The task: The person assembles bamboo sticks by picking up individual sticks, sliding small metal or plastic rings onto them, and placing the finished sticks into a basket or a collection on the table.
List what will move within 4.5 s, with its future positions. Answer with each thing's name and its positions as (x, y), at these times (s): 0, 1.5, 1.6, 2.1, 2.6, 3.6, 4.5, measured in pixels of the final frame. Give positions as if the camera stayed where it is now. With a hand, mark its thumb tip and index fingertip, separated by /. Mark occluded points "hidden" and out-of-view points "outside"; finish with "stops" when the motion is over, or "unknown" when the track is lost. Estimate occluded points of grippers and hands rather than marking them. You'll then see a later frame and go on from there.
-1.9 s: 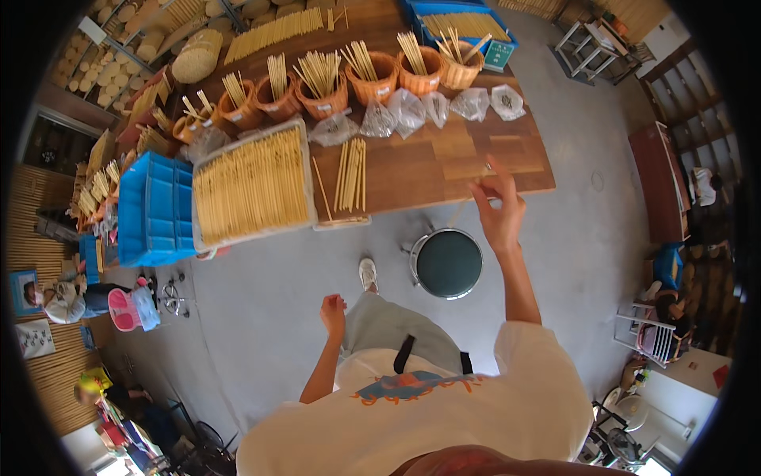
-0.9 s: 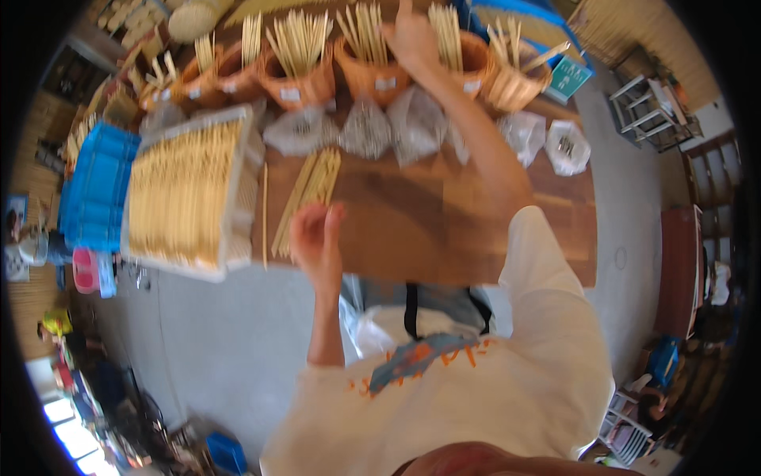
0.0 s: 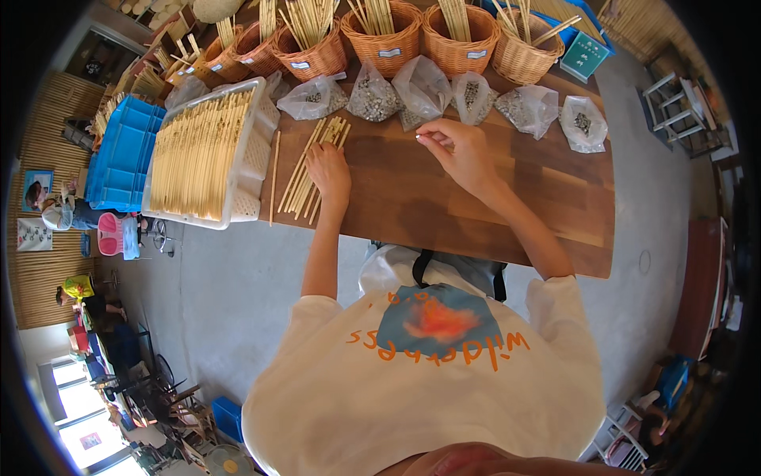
bamboo stick: (316, 170) (355, 172) (355, 173) (347, 176) (354, 169) hidden hidden
bamboo stick: hidden hidden hidden hidden hidden (317, 169) (343, 144)
small metal ring: (419, 136) (403, 142) (403, 144) (407, 145) (403, 138) hidden hidden
left hand: (340, 148)/(331, 149) (363, 172)/(363, 163) (364, 173)/(363, 164) (357, 172)/(358, 162) (366, 168)/(366, 157) (330, 160)/(324, 158) (341, 149)/(337, 148)
right hand: (422, 139)/(423, 130) (409, 147)/(405, 135) (409, 147)/(405, 136) (411, 147)/(406, 143) (405, 143)/(401, 135) (387, 3)/outside (378, 85)/(381, 80)

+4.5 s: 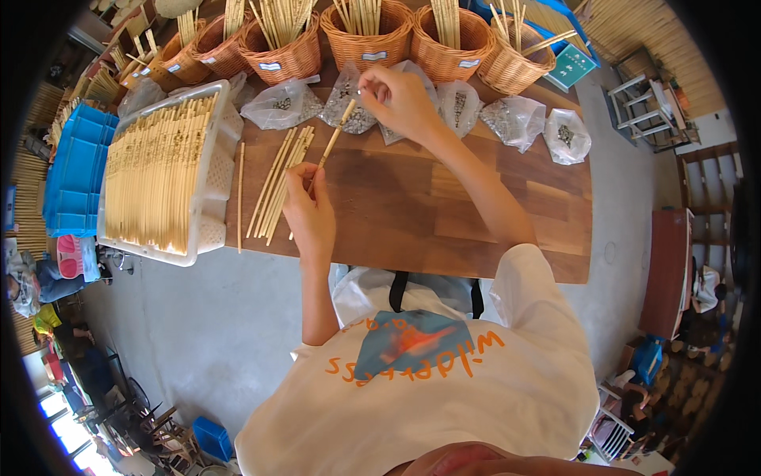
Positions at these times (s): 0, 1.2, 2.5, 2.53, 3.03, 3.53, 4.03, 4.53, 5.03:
bamboo stick: (321, 164) (359, 177) (351, 194) (352, 194) (370, 163) hidden hidden hidden hidden
small metal ring: (360, 92) (420, 127) (425, 160) (425, 160) (415, 108) hidden hidden hidden hidden
left hand: (319, 171)/(314, 169) (364, 177)/(353, 188) (351, 200)/(338, 201) (351, 199)/(338, 200) (375, 165)/(364, 173) (350, 176)/(351, 174) (338, 190)/(337, 184) (337, 185)/(336, 179) (295, 174)/(297, 172)
right hand: (362, 95)/(364, 90) (412, 139)/(416, 126) (427, 164)/(427, 154) (427, 165)/(428, 155) (398, 138)/(389, 128) outside (364, 11)/(371, 12) (351, 95)/(356, 92) (305, 149)/(303, 146)

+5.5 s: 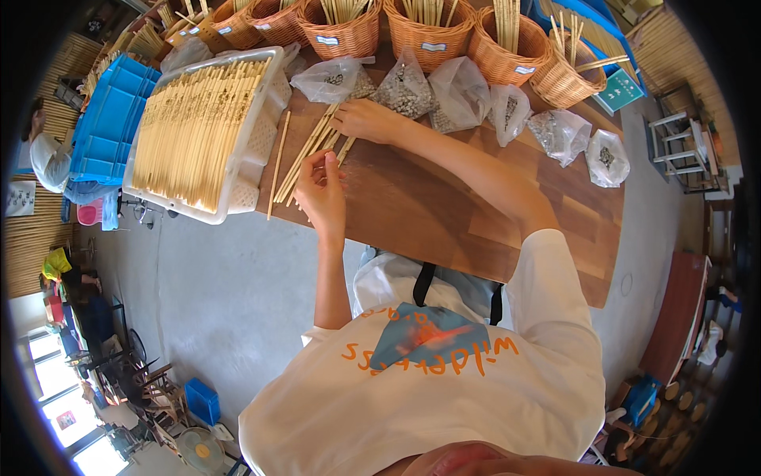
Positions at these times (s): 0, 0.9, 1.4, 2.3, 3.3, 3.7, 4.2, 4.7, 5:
bamboo stick: (316, 152) (527, 102) (541, 148) (555, 187) (569, 191) (416, 147) (393, 176) (401, 174) (401, 174)
small metal ring: hidden (416, 169) (410, 171) (432, 213) (449, 230) (314, 192) hidden hidden hidden
left hand: (328, 155)/(328, 154) (422, 174)/(417, 148) (421, 178)/(414, 154) (444, 221)/(438, 194) (462, 237)/(446, 222) (331, 186)/(330, 176) (350, 155)/(347, 152) (327, 150)/(324, 146) (331, 153)/(328, 148)
right hand: (346, 128)/(344, 123) (482, 127)/(483, 115) (483, 165)/(497, 149) (510, 209)/(529, 193) (517, 215)/(536, 204) (448, 168)/(450, 162) (408, 142)/(405, 134) (355, 140)/(354, 135) (357, 133)/(353, 131)

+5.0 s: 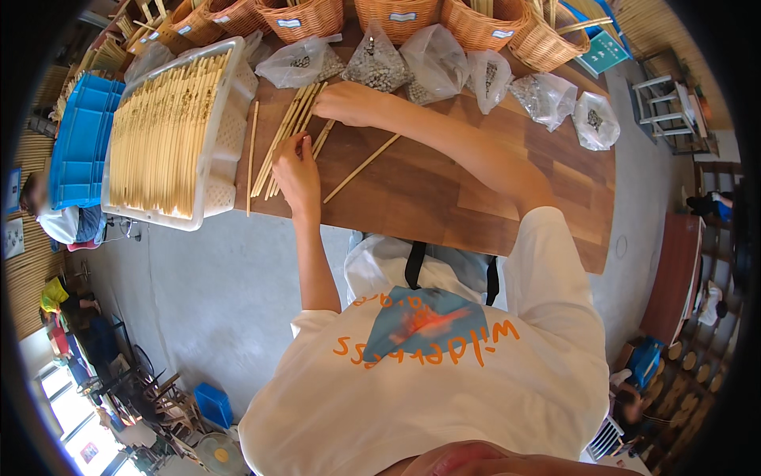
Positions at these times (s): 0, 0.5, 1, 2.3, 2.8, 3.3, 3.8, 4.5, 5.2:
bamboo stick: (300, 136) (491, 43) (539, 115) (496, 7) (387, 171) (374, 148) (384, 145) (409, 17) outside
small metal ring: hidden (304, 112) (448, 132) hidden (435, 132) (440, 110) (444, 113) hidden hidden
left hand: (304, 139)/(300, 135) (320, 112)/(309, 93) (451, 141)/(446, 125) (389, 104)/(390, 91) (406, 133)/(419, 143) (399, 139)/(399, 131) (405, 131)/(408, 119) (345, 108)/(336, 88) (315, 131)/(310, 128)
right hand: (329, 115)/(325, 113) (433, 79)/(437, 63) (508, 119)/(518, 110) (458, 34)/(458, 25) (441, 157)/(445, 137) (440, 119)/(436, 109) (448, 116)/(437, 105) outside outside

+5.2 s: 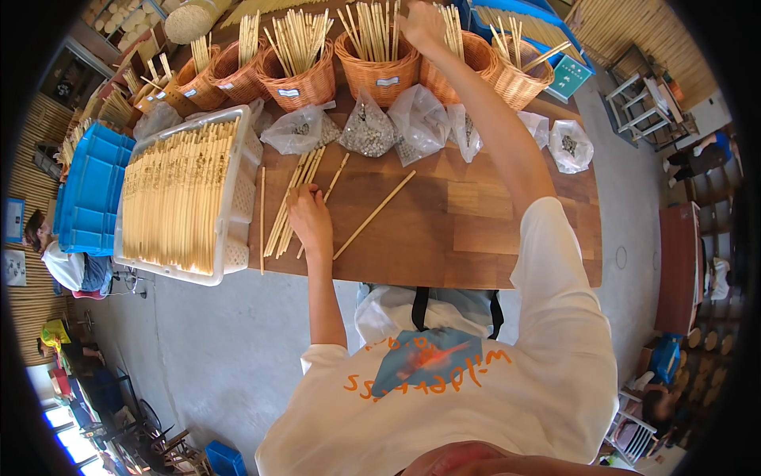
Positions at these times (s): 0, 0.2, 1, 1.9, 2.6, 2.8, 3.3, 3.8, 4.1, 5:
bamboo stick: hidden hidden hidden (406, 170) (405, 186) (395, 190) (312, 204) stops
bamboo stick: hidden hidden hidden hidden hidden hidden hidden (298, 187) (361, 190) (364, 198)
small metal ring: hidden hidden hidden (436, 119) (466, 142) (459, 145) (436, 144) (415, 143) (403, 142) (420, 165)
left hand: (317, 194)/(313, 191) (315, 192)/(311, 190) (310, 187)/(302, 183) (394, 180)/(395, 167) (392, 193)/(397, 171) (383, 193)/(388, 175) (319, 186)/(314, 181) (309, 172)/(304, 170) (371, 179)/(365, 175) (389, 184)/(386, 179)
right hand: (395, 18)/(403, 15) (360, 90)/(361, 92) (356, 113)/(362, 112) (444, 118)/(431, 114) (464, 151)/(459, 131) (467, 141)/(457, 130) (455, 112)/(443, 101) (428, 131)/(420, 122) (410, 152)/(405, 137) (424, 168)/(419, 158)

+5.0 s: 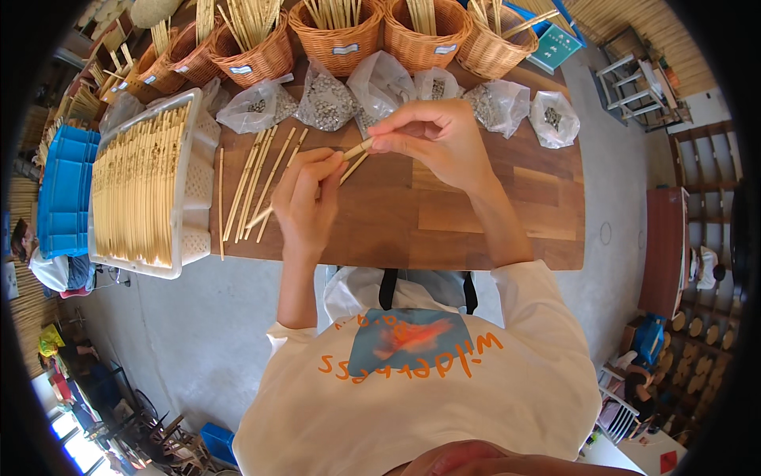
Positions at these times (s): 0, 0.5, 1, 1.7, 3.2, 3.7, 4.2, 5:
bamboo stick: (269, 182) (269, 182) (269, 182) (263, 178) (295, 195) (310, 206) (337, 152) outside
small metal ring: hidden hidden hidden hidden (375, 147) (408, 170) (397, 103) hidden
left hand: (340, 162)/(335, 157) (260, 162)/(257, 159) (276, 177)/(270, 177) (271, 167)/(268, 165) (293, 199)/(294, 192) (304, 207)/(297, 208) (332, 161)/(325, 159) (294, 134)/(285, 117)
right hand: (377, 143)/(371, 133) outside outside (317, 85)/(319, 84) (384, 151)/(375, 140) (402, 181)/(404, 163) (371, 127)/(362, 117) outside

